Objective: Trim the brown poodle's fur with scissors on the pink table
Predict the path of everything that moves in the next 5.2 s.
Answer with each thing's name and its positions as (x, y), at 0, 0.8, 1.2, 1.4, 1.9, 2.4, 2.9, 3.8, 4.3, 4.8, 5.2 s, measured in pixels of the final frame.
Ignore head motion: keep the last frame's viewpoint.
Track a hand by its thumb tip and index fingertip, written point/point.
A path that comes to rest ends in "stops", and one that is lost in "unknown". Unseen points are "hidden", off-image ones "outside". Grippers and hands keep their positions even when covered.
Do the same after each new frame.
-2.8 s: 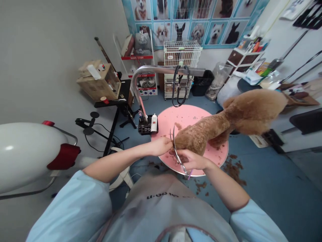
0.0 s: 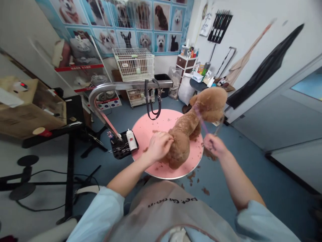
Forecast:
curved silver grooming scissors: (218, 130) (187, 190) (173, 190) (204, 190) (205, 139) (189, 163) (165, 155) (164, 148) (163, 145) (162, 139) (162, 141)
purple grooming comb: (202, 122) (181, 152) (165, 163) (198, 160) (183, 141) (183, 157) (168, 148) (184, 165) stops
left hand: (172, 139)/(172, 141) (185, 130)/(181, 131) (183, 130)/(178, 131) (175, 131)/(174, 134) (169, 146)/(171, 147) (179, 132)/(177, 134) (188, 130)/(184, 132) (165, 141)/(164, 142) (191, 136)/(183, 133) (186, 133)/(179, 130) (182, 132)/(175, 129)
right hand: (203, 136)/(208, 145) (191, 176)/(188, 176) (178, 182)/(178, 186) (186, 173)/(183, 180) (200, 142)/(205, 150) (178, 159)/(177, 162) (157, 151)/(158, 152) (181, 174)/(177, 173) (153, 138)/(159, 140) (151, 132)/(158, 135) (149, 135)/(156, 138)

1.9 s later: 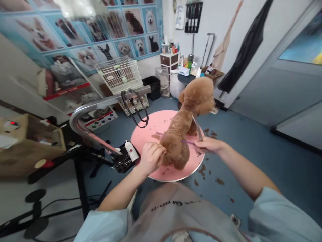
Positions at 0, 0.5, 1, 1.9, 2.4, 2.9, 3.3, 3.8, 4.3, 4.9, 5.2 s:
curved silver grooming scissors: (199, 134) (189, 162) (164, 159) (161, 153) (159, 150) (158, 144) (158, 146) (157, 153) (162, 154) (167, 159) (168, 161)
purple grooming comb: (180, 140) (184, 156) (168, 150) (190, 161) stops
left hand: (163, 150)/(165, 151) (171, 133)/(170, 136) (179, 129)/(177, 132) (161, 145)/(160, 146) (184, 134)/(176, 133) (178, 133)/(171, 132) (174, 133)/(167, 131) (172, 134)/(167, 135) (170, 135)/(166, 137) (169, 136)/(165, 140) (169, 136)/(165, 141)
right hand: (194, 139)/(202, 145) (177, 160)/(178, 163) (154, 157)/(157, 158) (187, 173)/(183, 172) (148, 145)/(155, 145) (145, 139)/(153, 141) (144, 143)/(152, 144) (145, 149)/(153, 149) (150, 155)/(156, 154) (155, 166)/(160, 162) (157, 169)/(162, 164)

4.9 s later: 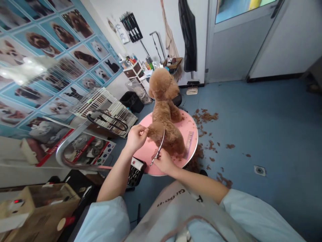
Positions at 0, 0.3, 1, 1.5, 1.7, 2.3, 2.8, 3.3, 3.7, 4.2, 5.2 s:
curved silver grooming scissors: (159, 149) (160, 149) (167, 145) (170, 141) (172, 137) (176, 133) (176, 125) (175, 125) (176, 132) (177, 137) (174, 142)
left hand: (147, 129)/(147, 134) (147, 129)/(147, 134) (147, 130)/(148, 134) (147, 130)/(149, 134) (149, 129)/(151, 133) (153, 130)/(155, 132) (157, 133)/(159, 133) (157, 135)/(160, 136) (155, 135)/(158, 137) (154, 135)/(158, 138) (153, 138)/(157, 141)
right hand: (152, 160)/(154, 154) (154, 160)/(157, 154) (165, 159)/(165, 152) (174, 155)/(170, 148) (181, 149)/(175, 143) (188, 140)/(181, 139) (190, 125)/(184, 126) (188, 125)/(182, 126) (188, 135)/(180, 135) (187, 144)/(179, 142) (182, 152)/(177, 149)

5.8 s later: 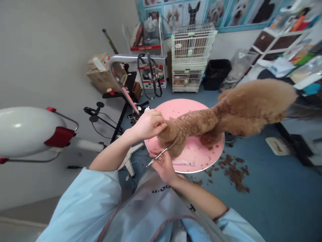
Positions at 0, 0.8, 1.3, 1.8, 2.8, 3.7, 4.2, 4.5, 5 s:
curved silver grooming scissors: (163, 152) (160, 165) (153, 161) (160, 157) (152, 156) (150, 145) (153, 144) (154, 148) (158, 155)
left hand: (165, 124)/(162, 127) (170, 125)/(170, 128) (174, 127)/(176, 130) (176, 131)/(178, 135) (171, 124)/(170, 126) (174, 127)/(179, 130) (174, 127)/(179, 130) (173, 127)/(173, 129) (167, 120)/(165, 121)
right hand: (149, 162)/(156, 155) (158, 169)/(162, 175) (142, 181)/(150, 176) (151, 172)/(157, 165) (144, 167)/(151, 161) (139, 156)/(147, 148) (142, 153)/(151, 147) (143, 158)/(152, 153) (149, 172)/(156, 165)

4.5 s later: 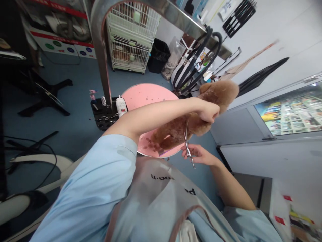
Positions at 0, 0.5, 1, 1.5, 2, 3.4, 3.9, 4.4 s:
curved silver grooming scissors: (188, 146) (193, 151) (199, 151) (195, 153) (209, 139) (208, 125) hidden hidden
left hand: (209, 122)/(207, 124) (205, 117)/(200, 118) (201, 115)/(196, 116) (169, 135)/(170, 137) (190, 146)/(193, 146) (194, 151)/(194, 151) (191, 155)/(191, 153) (188, 153)/(188, 152)
right hand: (186, 161)/(181, 152) (201, 168)/(190, 159) (202, 159)/(194, 155) (190, 152)/(189, 157) (215, 147)/(212, 144) (221, 129)/(214, 130) unknown

